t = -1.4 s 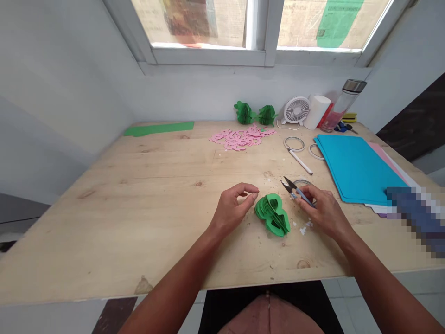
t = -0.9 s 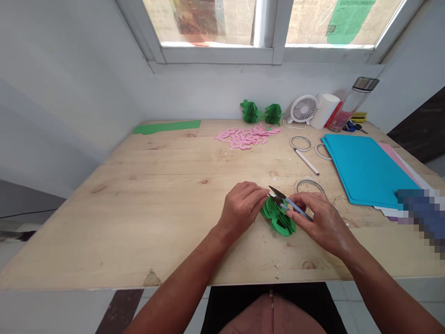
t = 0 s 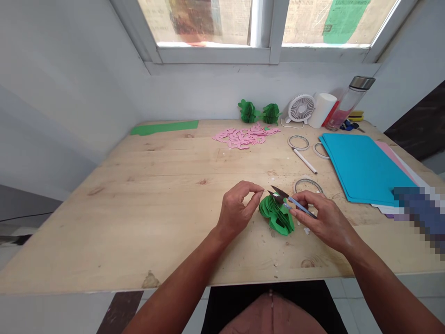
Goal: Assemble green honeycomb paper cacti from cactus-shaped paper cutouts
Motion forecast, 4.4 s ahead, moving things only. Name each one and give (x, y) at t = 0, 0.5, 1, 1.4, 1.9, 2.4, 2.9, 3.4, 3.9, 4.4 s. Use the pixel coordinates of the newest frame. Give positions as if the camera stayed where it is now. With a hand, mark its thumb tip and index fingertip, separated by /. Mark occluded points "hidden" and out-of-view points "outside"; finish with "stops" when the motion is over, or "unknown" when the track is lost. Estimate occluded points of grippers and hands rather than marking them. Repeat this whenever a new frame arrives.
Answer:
blue-grey thread snips: (289, 200) (301, 186) stops
left hand: (260, 193)/(263, 194) (262, 191)/(261, 193) (263, 193)/(263, 196) (267, 197)/(266, 201) (269, 200)/(270, 201) (272, 215)/(283, 207) (271, 209)/(273, 212) (271, 210)/(270, 213) stops
right hand: (292, 208)/(291, 205) (301, 192)/(301, 191) (299, 193)/(296, 191) (274, 199)/(271, 200) (276, 199)/(276, 205) (303, 207)/(303, 211) (298, 219)/(296, 222) (289, 220)/(288, 225) (291, 223)/(287, 226) (291, 227)/(285, 228)

